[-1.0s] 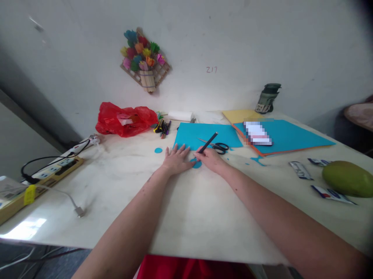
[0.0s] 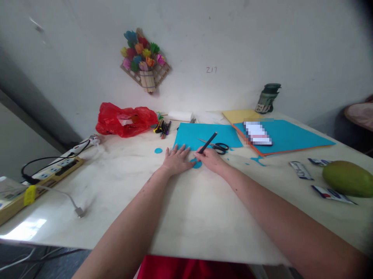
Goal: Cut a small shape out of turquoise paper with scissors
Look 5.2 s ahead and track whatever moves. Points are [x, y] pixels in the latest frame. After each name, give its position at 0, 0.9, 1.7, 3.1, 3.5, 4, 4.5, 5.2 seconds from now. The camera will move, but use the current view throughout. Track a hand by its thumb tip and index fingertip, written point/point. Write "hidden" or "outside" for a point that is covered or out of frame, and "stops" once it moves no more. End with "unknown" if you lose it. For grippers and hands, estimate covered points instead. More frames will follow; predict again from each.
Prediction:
black pen: [207, 143] [208, 143] [208, 143] [208, 142] [208, 142] [215, 141] [203, 151] [214, 144]
right hand: [194, 154]/[195, 157] [194, 153]/[195, 157] [195, 153]/[196, 158] [197, 153]/[198, 157] [197, 153]/[198, 156] [199, 148]/[200, 153] [195, 153]/[197, 154] [197, 151]/[197, 153]

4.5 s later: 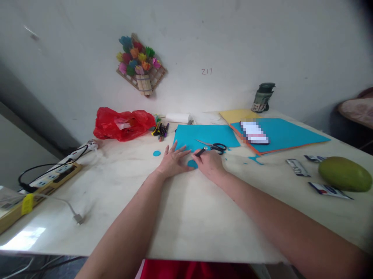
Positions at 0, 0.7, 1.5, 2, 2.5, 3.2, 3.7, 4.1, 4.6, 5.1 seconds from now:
black pen: [201, 152] [212, 144] [207, 145] stops
left hand: [194, 170]/[191, 151] [187, 157]/[185, 148] unknown

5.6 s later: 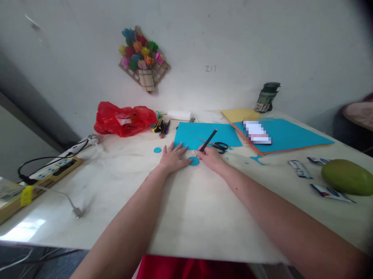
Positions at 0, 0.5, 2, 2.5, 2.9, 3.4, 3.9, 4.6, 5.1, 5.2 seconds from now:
left hand: [193, 160]/[188, 147] [191, 164]/[191, 146] [191, 158]/[188, 148] [183, 152]/[181, 144] [192, 160]/[186, 144] unknown

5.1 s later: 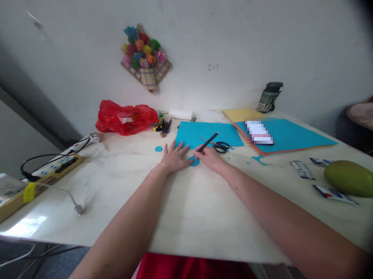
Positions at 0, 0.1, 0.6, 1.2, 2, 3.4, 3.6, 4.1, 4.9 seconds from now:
black pen: [207, 143] [208, 142] [207, 143] [207, 143] [207, 142] [208, 141] [208, 140] [215, 142] [210, 146]
right hand: [193, 152]/[193, 154] [193, 152]/[193, 154] [193, 152]/[193, 154] [193, 152]/[194, 155] [194, 152]/[194, 155] [196, 152]/[197, 155] [197, 152]/[196, 154] [201, 145]/[201, 148] [199, 148]/[199, 149]

